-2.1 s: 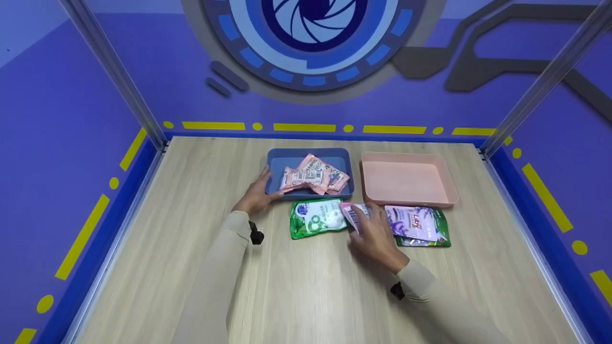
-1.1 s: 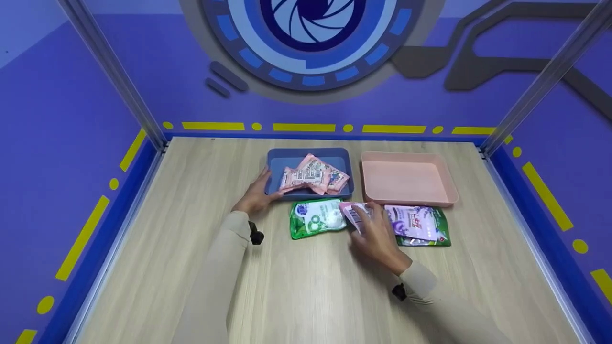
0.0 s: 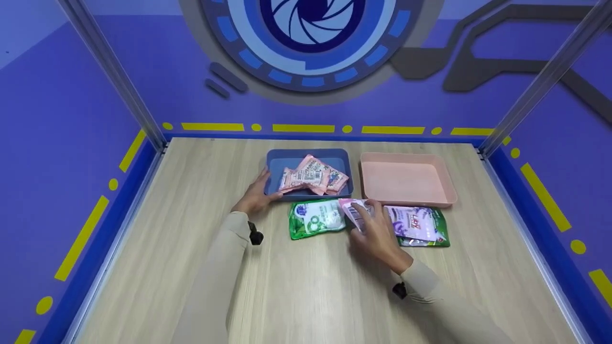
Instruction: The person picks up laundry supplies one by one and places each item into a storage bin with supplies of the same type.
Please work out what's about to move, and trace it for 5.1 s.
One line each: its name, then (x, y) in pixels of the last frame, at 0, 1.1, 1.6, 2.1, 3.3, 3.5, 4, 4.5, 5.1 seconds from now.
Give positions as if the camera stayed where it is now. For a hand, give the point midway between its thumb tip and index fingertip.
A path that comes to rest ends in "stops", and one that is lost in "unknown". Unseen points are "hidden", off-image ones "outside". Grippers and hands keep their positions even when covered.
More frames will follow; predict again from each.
pink and lilac soap packet: (357, 212) (358, 207) (357, 205) (356, 200) (356, 193) (355, 192) (353, 188) (348, 182) (343, 177)
right hand: (357, 220) (358, 215) (356, 212) (356, 208) (356, 199) (356, 198) (353, 193) (348, 188) (343, 184)

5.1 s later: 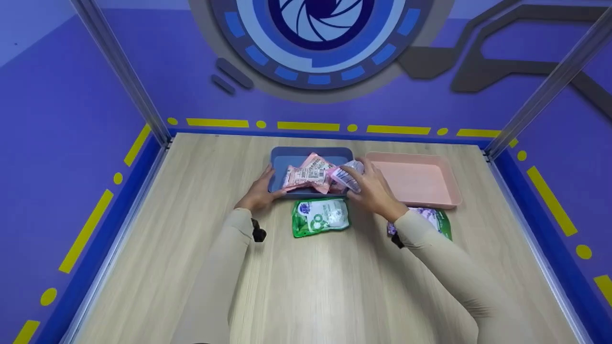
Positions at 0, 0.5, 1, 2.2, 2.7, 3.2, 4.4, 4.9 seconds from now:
pink and lilac soap packet: (347, 176) (341, 172) (334, 166) (318, 157) (313, 157) (309, 159) (309, 164) (310, 164)
right hand: (347, 183) (339, 180) (334, 176) (322, 167) (316, 166) (312, 168) stops

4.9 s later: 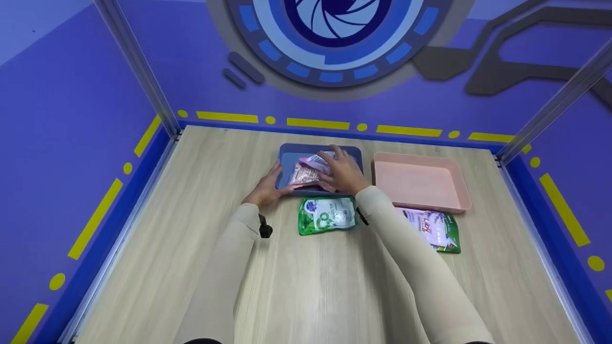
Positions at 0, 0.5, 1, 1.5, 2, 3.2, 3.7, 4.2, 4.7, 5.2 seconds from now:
right hand: (321, 168) (320, 169) (319, 174) (320, 182) (318, 191) (318, 210) (316, 214) (317, 217) (317, 220) (317, 223)

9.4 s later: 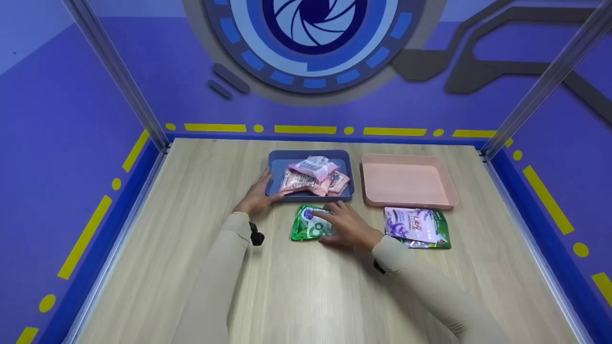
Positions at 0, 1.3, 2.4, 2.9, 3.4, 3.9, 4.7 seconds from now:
green and white detergent pouch: (318, 224) (322, 225) (324, 224) (327, 218) (328, 214) (330, 210) (331, 204)
right hand: (318, 229) (323, 231) (327, 230) (332, 225) (333, 221) (336, 217) (337, 211)

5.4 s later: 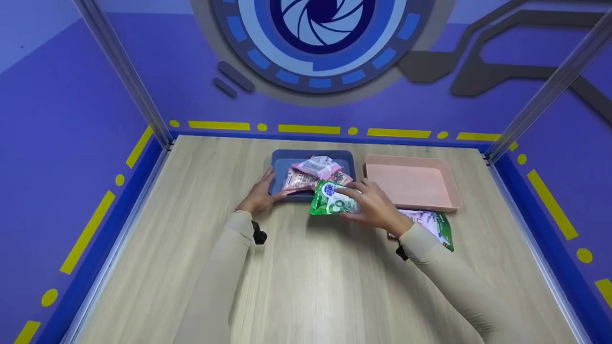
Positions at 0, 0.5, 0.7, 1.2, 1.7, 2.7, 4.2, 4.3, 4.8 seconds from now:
green and white detergent pouch: (335, 199) (334, 196) (333, 195) (330, 189) (327, 182) (319, 169) (308, 164) stops
right hand: (341, 207) (340, 204) (339, 201) (336, 195) (333, 188) (324, 176) (311, 168) stops

